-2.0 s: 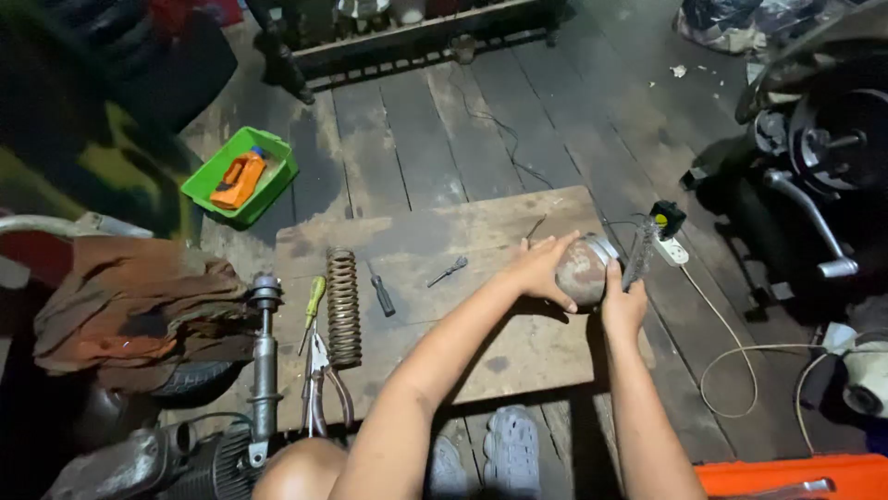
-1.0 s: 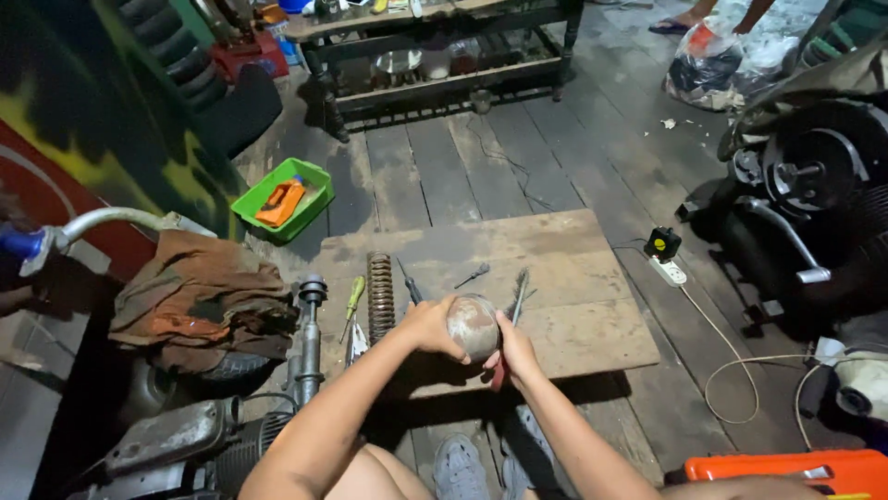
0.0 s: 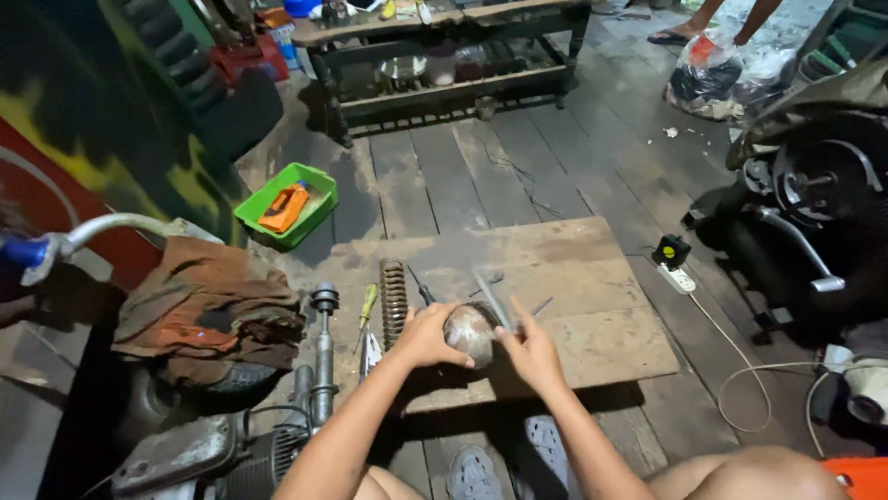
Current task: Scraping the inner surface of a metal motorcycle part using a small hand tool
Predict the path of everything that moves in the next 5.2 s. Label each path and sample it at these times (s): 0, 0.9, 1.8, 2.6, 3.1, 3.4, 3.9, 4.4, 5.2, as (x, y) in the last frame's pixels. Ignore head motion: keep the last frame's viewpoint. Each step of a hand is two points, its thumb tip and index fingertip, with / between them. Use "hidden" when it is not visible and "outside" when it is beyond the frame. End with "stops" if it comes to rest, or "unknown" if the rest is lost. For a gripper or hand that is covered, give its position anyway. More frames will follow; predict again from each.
rusty dome-shaped metal housing: (468, 336) (493, 326) (492, 335) stops
wire brush: (497, 310) (533, 319) (524, 308) (533, 316) (519, 315) (526, 321) (529, 322) (524, 326) (517, 324)
left hand: (474, 367)/(457, 306) (491, 334)/(473, 295) (490, 330)/(484, 301) (495, 315)/(490, 307) (485, 314)/(482, 311) stops
right hand: (499, 334)/(511, 303) (532, 346)/(556, 316) (536, 329)/(531, 306) (545, 334)/(541, 318) (529, 335)/(525, 319) (539, 339)/(533, 326) (534, 343)/(528, 320) stops

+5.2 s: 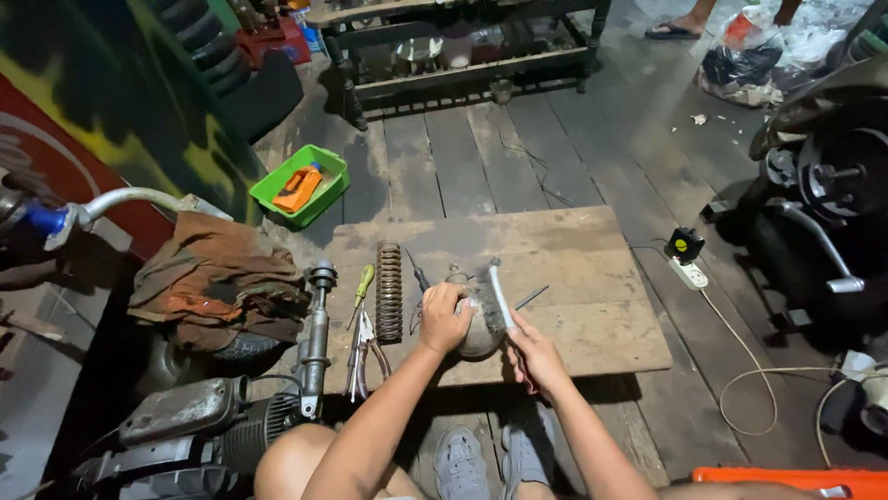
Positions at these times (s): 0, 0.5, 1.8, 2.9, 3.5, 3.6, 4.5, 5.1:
wire brush: (504, 311) (513, 311) (521, 316) (513, 309) (502, 309) (505, 311) (511, 306) (524, 322)
right hand: (512, 331)/(510, 312) (521, 328)/(521, 311) (528, 332)/(530, 314) (521, 327)/(522, 308) (511, 329)/(511, 309) (514, 331)/(515, 310) (514, 330)/(513, 309) (532, 336)/(529, 323)

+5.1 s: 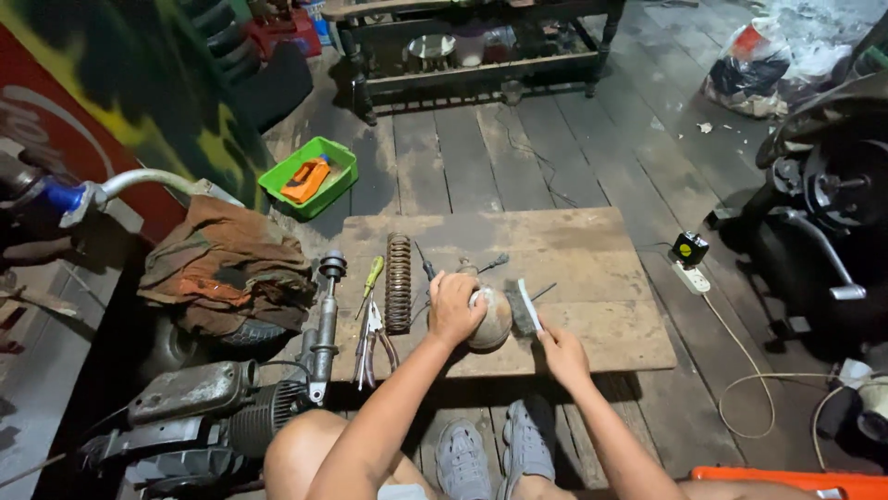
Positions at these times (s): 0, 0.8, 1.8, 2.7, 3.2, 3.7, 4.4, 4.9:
wire brush: (531, 317) (529, 310) (518, 298) (527, 302) (533, 306) (532, 299) (538, 302) (534, 296)
left hand: (483, 293)/(477, 283) (483, 293)/(479, 287) (482, 297)/(477, 288) (482, 292)/(480, 283) (476, 317)/(476, 288) (480, 326)/(482, 284) (489, 314)/(487, 278) (494, 316)/(486, 273)
right hand: (538, 331)/(535, 318) (539, 335)/(536, 316) (529, 322)/(525, 305) (540, 324)/(534, 309) (548, 325)/(543, 313) (544, 322)/(541, 306) (548, 324)/(545, 309) (549, 319)/(544, 300)

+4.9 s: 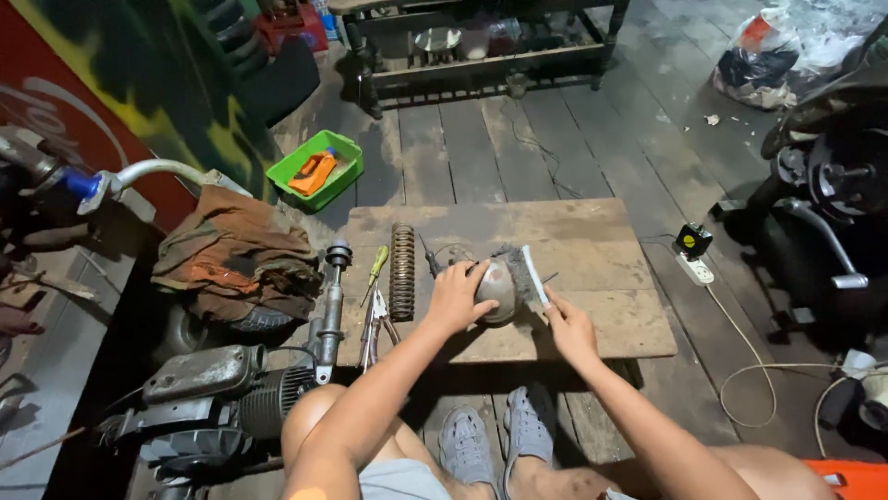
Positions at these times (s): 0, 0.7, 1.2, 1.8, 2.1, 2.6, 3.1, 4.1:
left hand: (495, 305)/(487, 262) (492, 294)/(473, 265) (490, 297)/(475, 259) (479, 302)/(465, 263) (489, 314)/(470, 273) (494, 320)/(467, 278) stops
right hand: (549, 308)/(544, 290) (545, 314)/(541, 295) (546, 313)/(548, 297) (533, 314)/(537, 290) (539, 315)/(544, 296) (538, 316)/(541, 294) (537, 318)/(540, 297) (538, 323)/(540, 308)

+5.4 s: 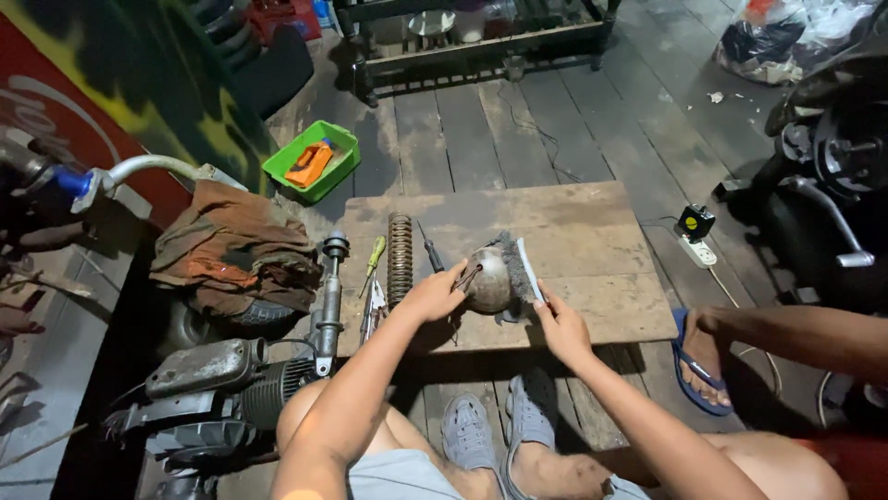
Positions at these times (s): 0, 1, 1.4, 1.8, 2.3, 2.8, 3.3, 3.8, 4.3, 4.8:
rusty dome-shaped metal housing: (487, 281) (490, 283) (493, 289) (491, 292) (483, 298) stops
left hand: (457, 292)/(464, 264) (475, 299)/(473, 256) (500, 302)/(479, 259) (490, 305)/(480, 260) (465, 305)/(483, 264) (477, 307)/(486, 264) (487, 308)/(483, 262) (474, 308)/(481, 263) stops

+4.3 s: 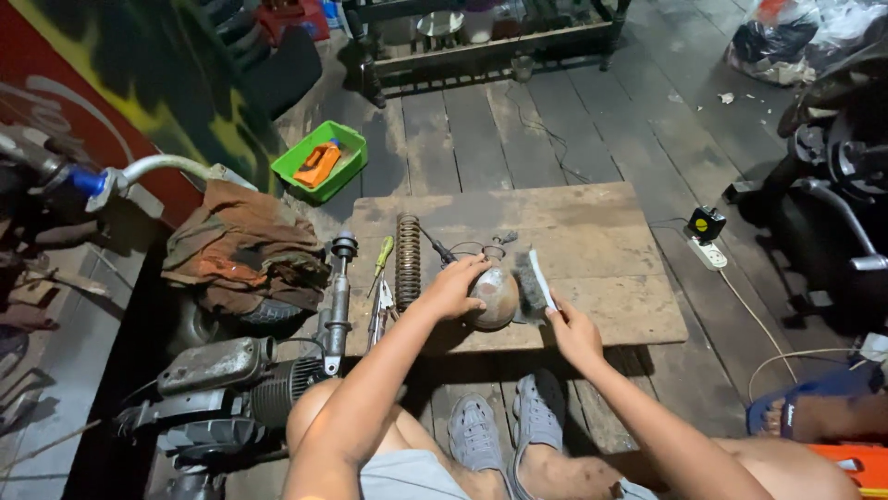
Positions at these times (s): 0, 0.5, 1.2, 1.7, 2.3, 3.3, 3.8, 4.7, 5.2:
rusty dome-shaped metal housing: (491, 297) (490, 298) (491, 299) (490, 298) (493, 296) (488, 276) (488, 275) (491, 274) (492, 247)
wire brush: (538, 287) (534, 285) (537, 292) (537, 286) (529, 282) (537, 284) (536, 280) (529, 278) (523, 254)
left hand: (484, 309)/(490, 263) (481, 308)/(490, 262) (480, 309)/(488, 264) (481, 309)/(490, 263) (501, 306)/(489, 265) (479, 296)/(471, 258) (475, 297)/(473, 253) (492, 298)/(471, 255) (489, 269)/(470, 223)
right hand: (548, 312)/(548, 298) (545, 313)/(544, 293) (547, 316)/(546, 301) (545, 312)/(546, 298) (542, 312)/(540, 291) (544, 311)/(544, 290) (544, 311)/(546, 288) (530, 303)/(537, 291) (524, 274)/(530, 264)

